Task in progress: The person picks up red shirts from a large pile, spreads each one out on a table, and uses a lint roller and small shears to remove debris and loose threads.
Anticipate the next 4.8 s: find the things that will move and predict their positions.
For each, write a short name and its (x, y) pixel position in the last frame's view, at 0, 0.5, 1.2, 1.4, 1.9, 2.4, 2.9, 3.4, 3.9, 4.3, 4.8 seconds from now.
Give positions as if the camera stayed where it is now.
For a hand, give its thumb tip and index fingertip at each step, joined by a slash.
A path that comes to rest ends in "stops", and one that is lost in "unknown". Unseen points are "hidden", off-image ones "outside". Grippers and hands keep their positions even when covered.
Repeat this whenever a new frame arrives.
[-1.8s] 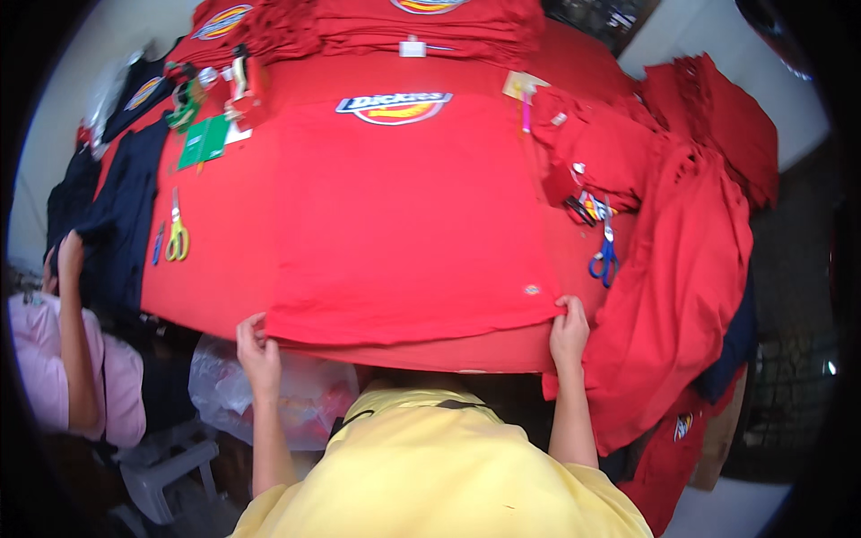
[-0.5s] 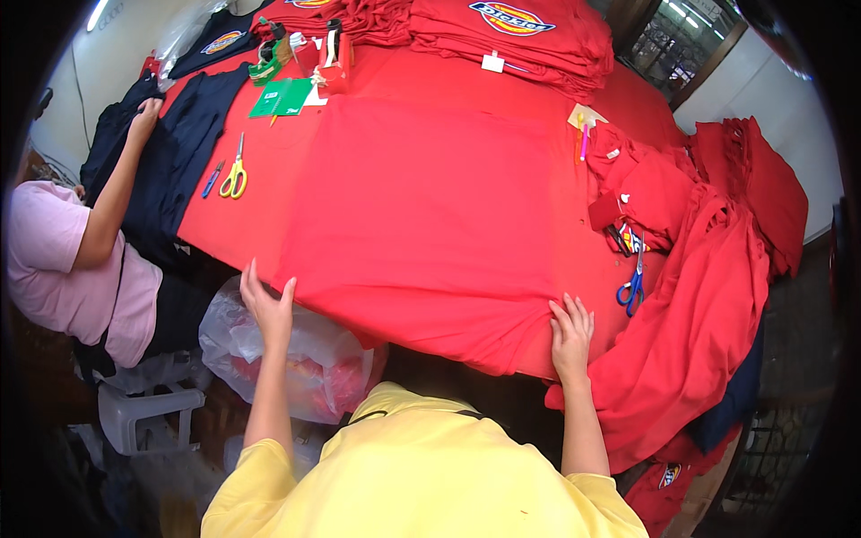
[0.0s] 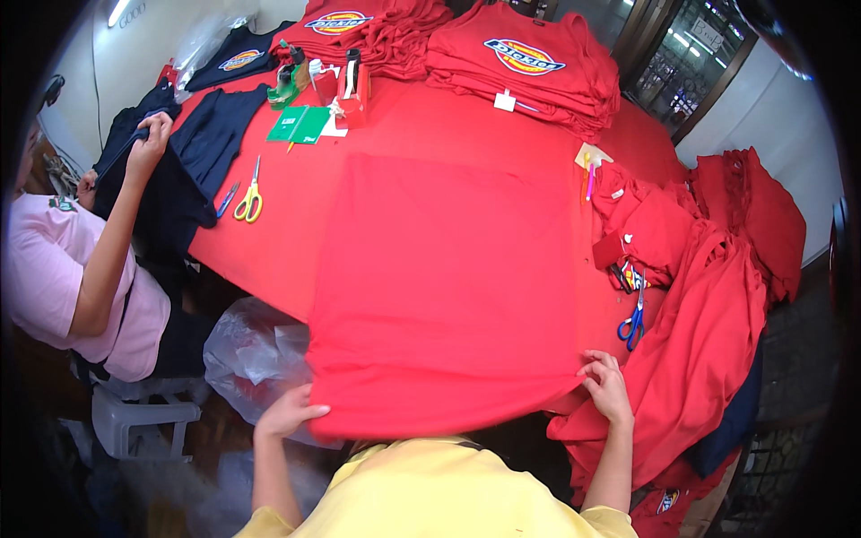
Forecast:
red Dickies tank top: (451, 289) (452, 242) (517, 33) (449, 243) (502, 170) (450, 260) (445, 263) (447, 266) (423, 257) (416, 258) (422, 252)
left hand: (329, 411)/(334, 387) (324, 294)/(306, 273) (310, 117)/(306, 102) (240, 175)/(244, 173) (186, 110)/(201, 96) (300, 309)/(291, 294) (303, 251)/(296, 243) (418, 201)/(419, 181) (319, 214)/(312, 221) (328, 306)/(307, 306) (316, 264)/(298, 263)
right hand: (588, 381)/(585, 376) (568, 318)/(569, 320) (637, 165)/(639, 151) (642, 233)/(633, 237) (720, 193)/(709, 189) (560, 350)/(569, 345) (559, 298)/(562, 293) (468, 219)/(482, 192) (428, 197)/(416, 187) (351, 170)/(357, 166) (354, 166)/(356, 155)

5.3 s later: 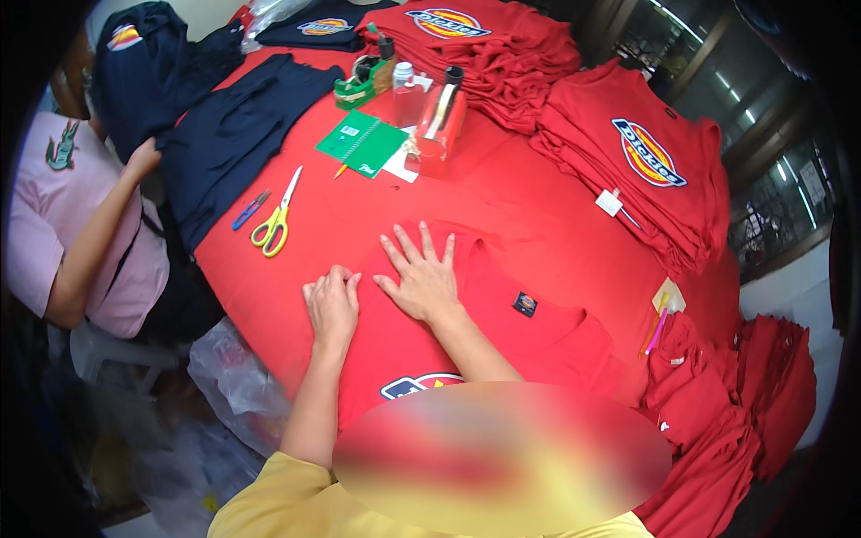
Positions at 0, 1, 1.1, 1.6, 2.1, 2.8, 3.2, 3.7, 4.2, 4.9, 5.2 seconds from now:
red Dickies tank top: (478, 330) (482, 386) (484, 387) (486, 389) (528, 496) (748, 281) (716, 297) stops
red Dickies tank top: (655, 523) (655, 523) (655, 523) (655, 523) (655, 523) (655, 523) (655, 523) (655, 523) (638, 519) (670, 532) outside
small dark red box: (637, 417) (637, 417) (637, 417) (637, 417) (637, 417) (637, 417) (637, 417) (637, 417) (645, 359) (650, 362) (654, 356)
left hand: (353, 281)/(346, 279) (336, 311)/(328, 279) (302, 333)/(283, 320) (283, 347)/(273, 343) (233, 83)/(265, 52) (722, 235)/(726, 229) (675, 292)/(670, 277) (612, 422)/(639, 376) (637, 374)/(647, 332) (637, 382)/(646, 334) (645, 374)/(655, 330)
right hand: (378, 279)/(384, 237) (541, 479)/(581, 468) (536, 500)/(553, 498) (535, 503)/(539, 506) (725, 467)/(725, 454) (778, 346)/(778, 341) (736, 341)/(732, 346) (743, 467)/(751, 470) (719, 486)/(728, 486) unknown

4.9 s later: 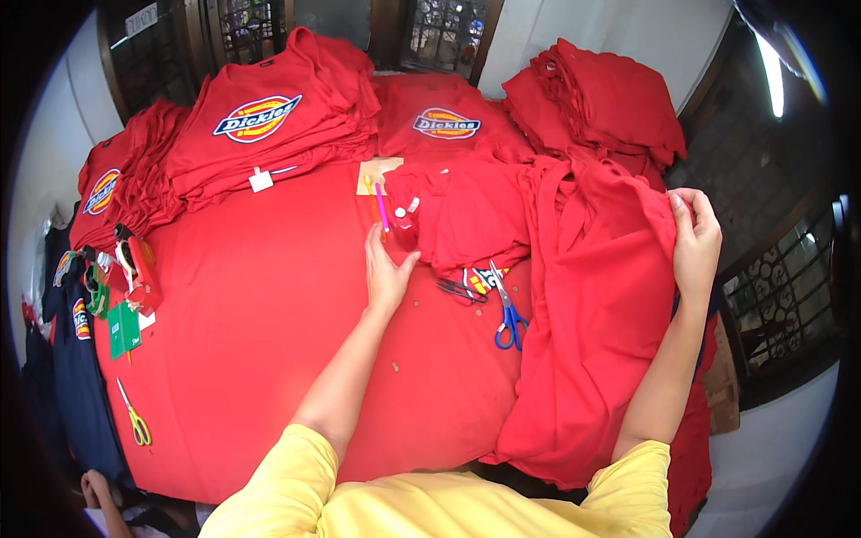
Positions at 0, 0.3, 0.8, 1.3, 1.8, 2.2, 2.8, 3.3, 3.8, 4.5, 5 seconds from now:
red Dickies tank top: (592, 323) (600, 342) (549, 398) (489, 430) (439, 518) (412, 530) (432, 497) (389, 525) (331, 412) (344, 404) (346, 406)
left hand: (418, 256)/(377, 223) (421, 242)/(394, 208) (388, 294)/(418, 304) (389, 425)/(374, 397) (400, 519)/(397, 513) (361, 535)/(359, 526) (329, 536)/(321, 521) outside (194, 363)/(181, 346) (239, 332)/(231, 337) (243, 331)/(232, 337)
right hand: (678, 197)/(674, 200) (685, 229)/(680, 231) (500, 499)/(486, 486) (455, 420)/(465, 398) (402, 523)/(394, 501) outside (505, 527)/(475, 523) (502, 500)/(486, 494) (404, 303)/(394, 281) (363, 273)/(372, 269) (363, 284)/(375, 277)

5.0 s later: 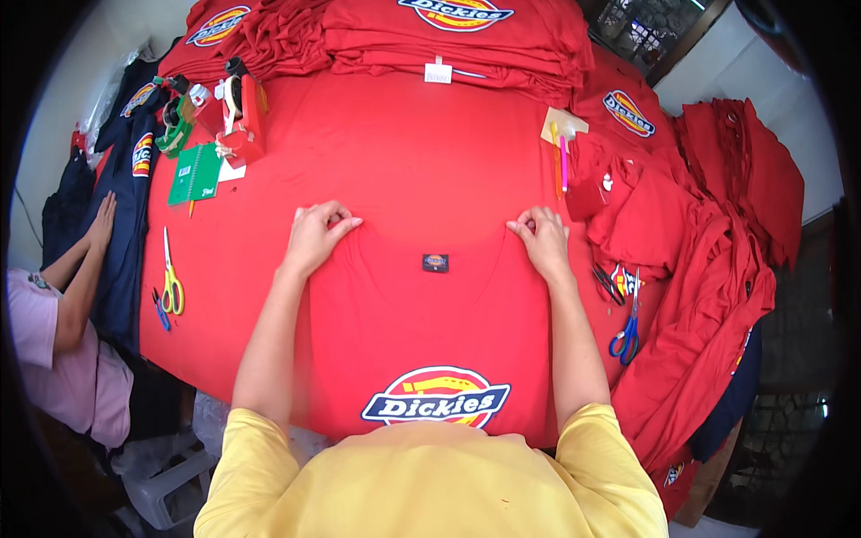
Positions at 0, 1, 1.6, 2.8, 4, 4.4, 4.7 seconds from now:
red Dickies tank top: (430, 343) (434, 370) (422, 348) (449, 365) (454, 364) (447, 370) (439, 367)
left hand: (360, 224)/(341, 226) (324, 297)/(335, 292) (334, 418)/(312, 413) (372, 426)/(358, 412) (457, 421)/(462, 402) (457, 442)/(450, 437) (340, 453)/(326, 447)
right hand: (511, 229)/(525, 227) (540, 293)/(529, 289) (332, 255)/(315, 243) (426, 403)/(429, 394) (516, 422)/(513, 412) (507, 400)/(513, 391) (489, 417)/(503, 405)

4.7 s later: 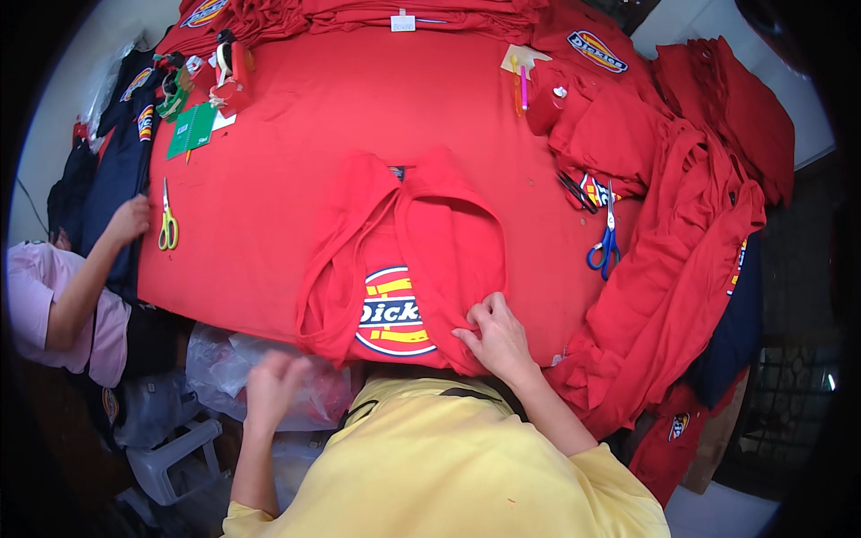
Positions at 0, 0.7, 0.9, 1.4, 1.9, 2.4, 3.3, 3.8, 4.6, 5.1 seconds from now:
red Dickies tank top: (401, 266) (356, 241) (376, 238) (373, 241) (387, 283) (337, 218) (337, 211) (337, 211) (337, 211) (367, 227)
black thread snips: (577, 192) (577, 192) (577, 192) (577, 192) (577, 192) (577, 192) (464, 195) (456, 194) (571, 174) (597, 202)
left hand: (310, 369)/(300, 366) (248, 162)/(218, 139) (300, 214)/(280, 186) (263, 219)/(246, 200) (315, 194)/(295, 176) (469, 242)/(472, 210) (418, 169)/(433, 159) (426, 175)/(437, 166) (286, 250)/(301, 249) (288, 268)/(272, 241)
right hand: (461, 330)/(475, 317) (536, 136)/(549, 116) (490, 166)/(496, 156) (541, 325)/(546, 331) (578, 259)/(574, 267) (425, 264)/(427, 251) (456, 209)/(467, 190) (454, 207)/(461, 189) (564, 185)/(577, 174) (490, 171)/(497, 168)

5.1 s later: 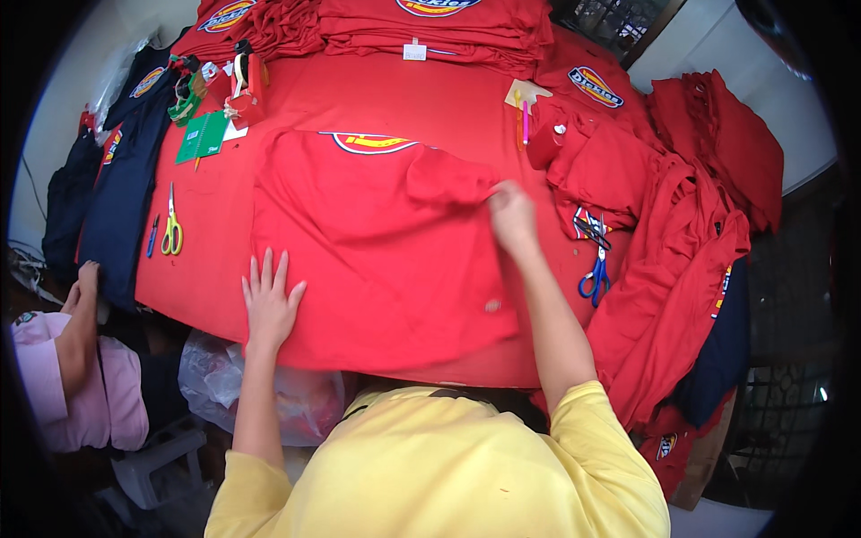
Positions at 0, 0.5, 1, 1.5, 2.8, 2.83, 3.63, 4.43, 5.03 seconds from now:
red Dickies tank top: (383, 253) (358, 245) (340, 262) (326, 265) (276, 308) (274, 305) (207, 279) (196, 294) (237, 280)
left hand: (291, 286)/(276, 258) (263, 363)/(253, 340) (247, 355)/(240, 350) (252, 338)/(247, 339) (298, 384)/(296, 382) (299, 385)/(296, 384) (293, 378)/(295, 385) (282, 357)/(284, 369) (269, 303)/(257, 311)
right hand: (488, 203)/(494, 200) (514, 325)/(517, 310) (521, 321)/(526, 310) (527, 308)/(533, 303) (266, 191)/(266, 182) (270, 191)/(272, 182) (251, 172)/(259, 166) (287, 291)/(265, 269) (262, 175)/(252, 177)

